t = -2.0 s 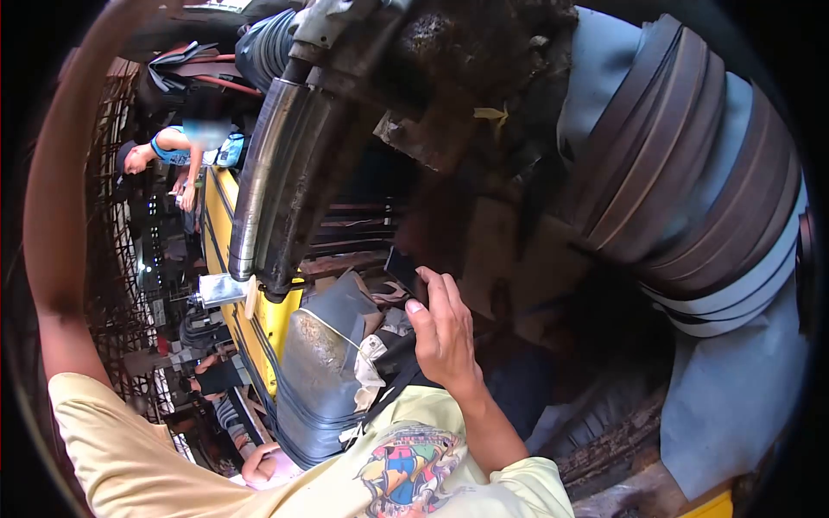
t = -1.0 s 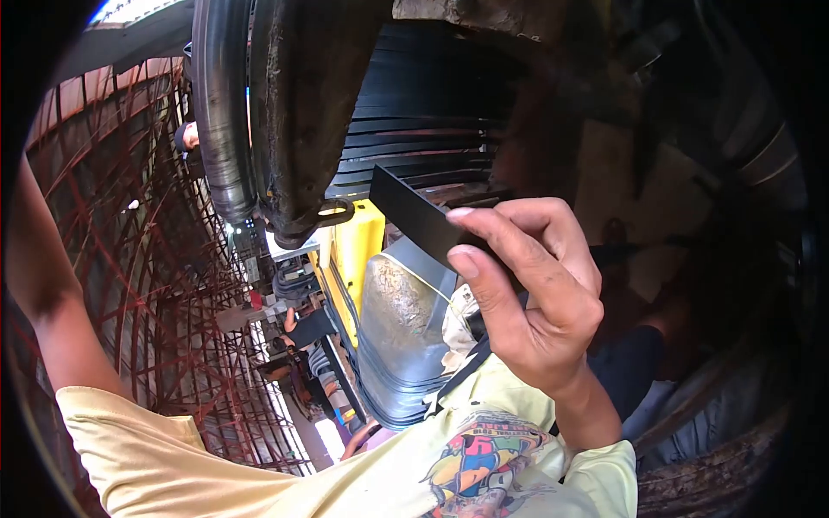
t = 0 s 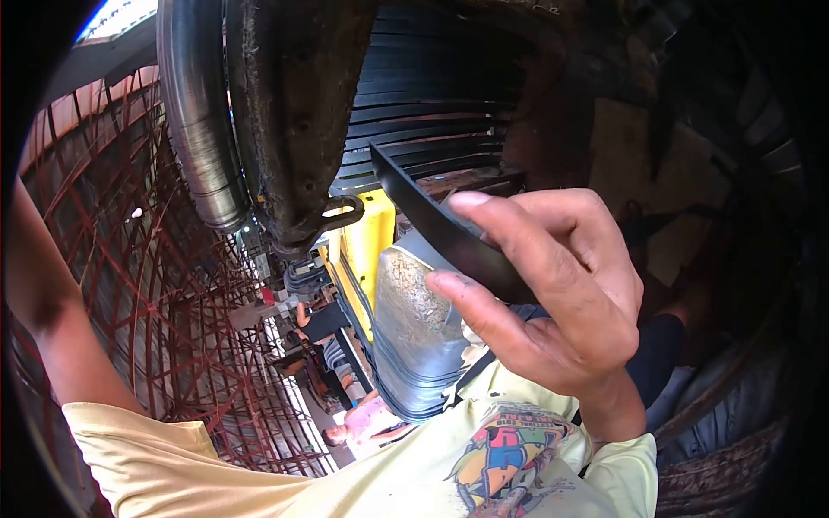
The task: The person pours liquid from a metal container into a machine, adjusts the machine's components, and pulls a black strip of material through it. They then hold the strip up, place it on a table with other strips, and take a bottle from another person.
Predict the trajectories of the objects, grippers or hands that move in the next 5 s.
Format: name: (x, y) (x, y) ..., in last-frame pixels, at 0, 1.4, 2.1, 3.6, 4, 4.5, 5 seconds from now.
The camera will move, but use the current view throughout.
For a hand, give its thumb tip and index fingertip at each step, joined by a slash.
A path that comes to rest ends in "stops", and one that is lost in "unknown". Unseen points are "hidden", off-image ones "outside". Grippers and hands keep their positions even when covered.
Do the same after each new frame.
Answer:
long black strip: (447, 233) (580, 199) (583, 178) (468, 227) (317, 256) (59, 312) (170, 279)
right hand: (443, 276)/(457, 211) (567, 289)/(641, 179) (586, 263)/(649, 157) (477, 298)/(511, 212) (359, 339)/(331, 258) unknown

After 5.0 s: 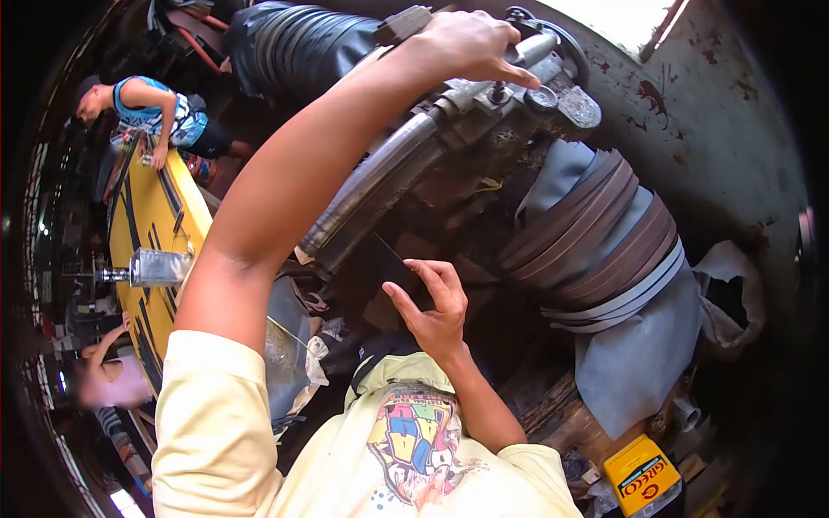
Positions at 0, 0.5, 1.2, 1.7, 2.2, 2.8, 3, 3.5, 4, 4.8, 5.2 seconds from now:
long black strip: (402, 268) (368, 280) (349, 262) (350, 261) (349, 260) (349, 261) (368, 258) (344, 276) (336, 301) (319, 312) (321, 315)
left hand: (533, 83)/(500, 46) (305, 112)/(305, 94) (258, 194)/(260, 186) (295, 174)/(312, 169) (310, 185)/(343, 190) (324, 206)/(348, 208) (324, 229)/(338, 218) (333, 252)/(359, 252) (327, 294)/(369, 312) (302, 343)/(343, 363) (296, 353)/(336, 375)
right hand: (389, 287)/(407, 262) (362, 290)/(377, 268) (336, 262)/(345, 239) stops

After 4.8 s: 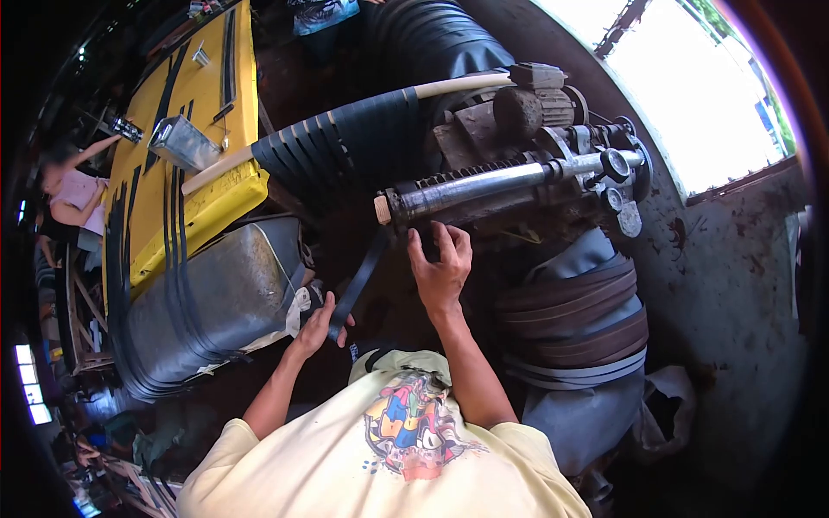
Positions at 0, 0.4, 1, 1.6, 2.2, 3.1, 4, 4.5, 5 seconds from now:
long black strip: (364, 272) (368, 276) (370, 273) (366, 281) (365, 287) (271, 376) (304, 316) (349, 316) (337, 270)
left hand: (327, 292)/(349, 326) (320, 299)/(341, 335) (309, 296)/(334, 331) (294, 295)/(323, 331) (291, 297)/(322, 332) (100, 489)/(153, 504) unknown
right hand: (414, 236)/(432, 223) (416, 233)/(434, 222) (417, 235)/(435, 222) (415, 236)/(434, 223) (416, 234)/(435, 223) (380, 246)/(366, 257) (499, 279)/(485, 262) (562, 287)/(558, 262) (456, 283)/(481, 262)

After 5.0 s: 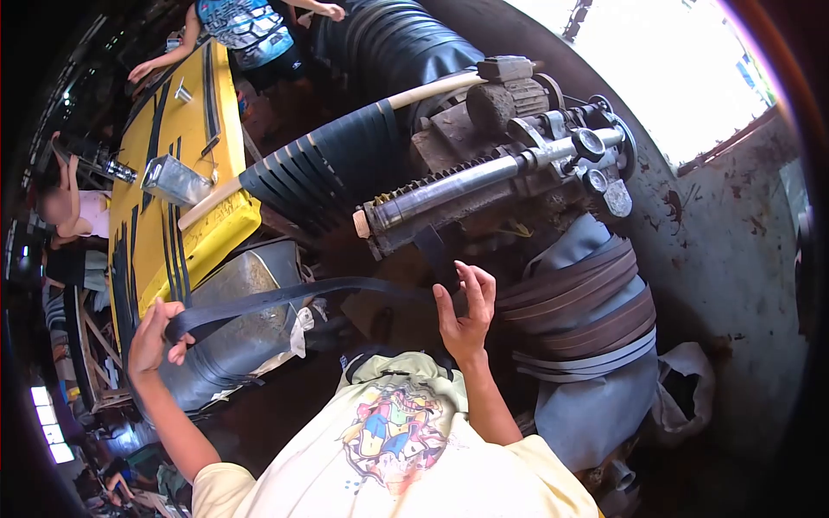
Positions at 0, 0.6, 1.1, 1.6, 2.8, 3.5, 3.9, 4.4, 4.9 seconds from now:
long black strip: (317, 286) (325, 310) (318, 305) (328, 305) (352, 283) (409, 256) (424, 256) (374, 262) (365, 266)
left hand: (149, 291)/(178, 328) (222, 293)/(232, 331) (227, 300)/(236, 336) (246, 295)/(252, 330) (324, 281)/(321, 312) (346, 201)/(373, 199) (374, 218)/(388, 214) (359, 235)/(390, 251) (351, 251)/(379, 272)
right hand: (437, 286)/(458, 263) (411, 281)/(428, 258) (401, 254)/(416, 231) stops

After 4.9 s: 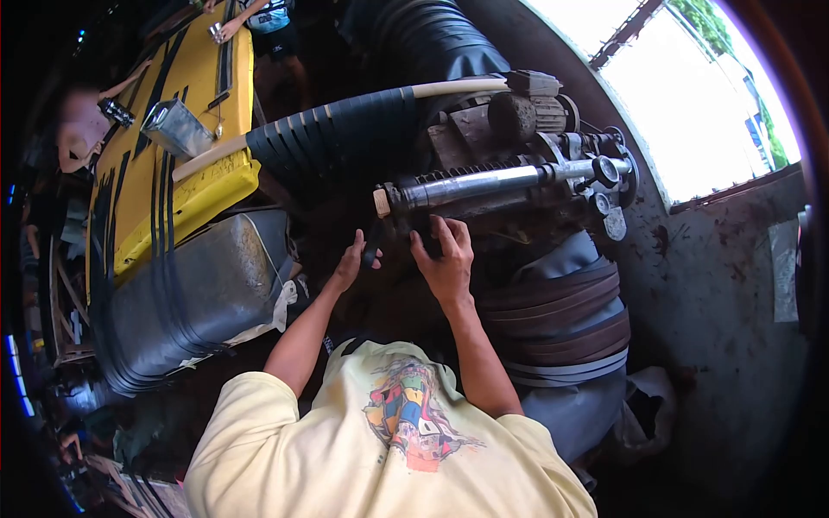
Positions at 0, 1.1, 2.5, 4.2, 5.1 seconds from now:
long black strip: (372, 246) (343, 258) (306, 283) (173, 368) (125, 297)
left hand: (356, 229)/(378, 255) (285, 276)/(311, 298) (188, 317)/(230, 338) outside/(120, 498) (171, 418)/(166, 421)
right hand: (418, 236)/(434, 215) (416, 238)/(433, 217) (416, 241)/(431, 228) (236, 271)/(248, 290) (117, 114)/(121, 117)

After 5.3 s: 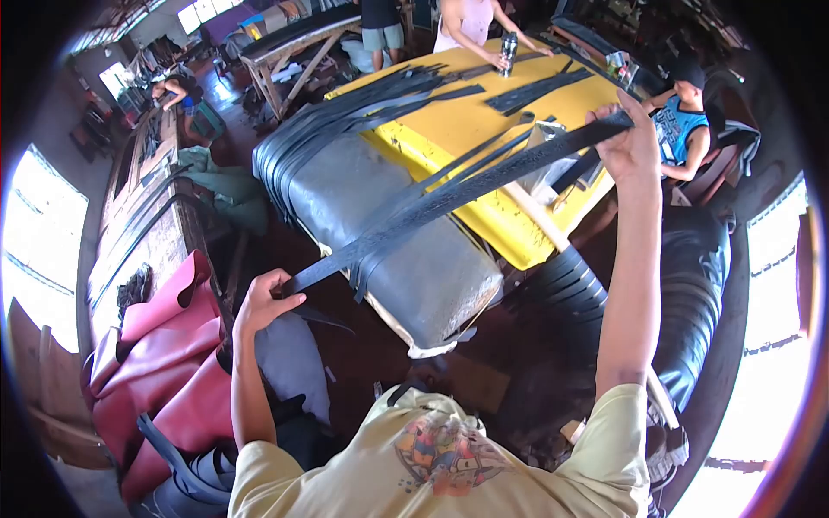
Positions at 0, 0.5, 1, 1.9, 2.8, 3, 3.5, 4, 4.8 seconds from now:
long black strip: (447, 198) (404, 166) (363, 158) (389, 156) (397, 125) (402, 129) (409, 125) (403, 128) (403, 128)
dark patterned drinking bottle: (508, 54) (508, 54) (508, 54) (508, 54) (508, 54) (508, 54) (514, 72) (503, 83) (400, 265)
left hand: (302, 298)/(289, 293) (273, 279)/(263, 275) (253, 243)/(244, 241) (301, 182)/(295, 183) (318, 174)/(309, 165) (343, 168)/(334, 158) (344, 165)/(334, 157) (344, 162)/(334, 149) (346, 242)/(386, 197)
right hand: (619, 93)/(617, 100) (513, 38)/(515, 44) (429, 61)/(434, 67) (444, 98)/(444, 98) (461, 63)/(483, 65) (460, 37)/(487, 38) (467, 33)/(491, 25) (448, 29)/(465, 15) (341, 183)/(381, 139)

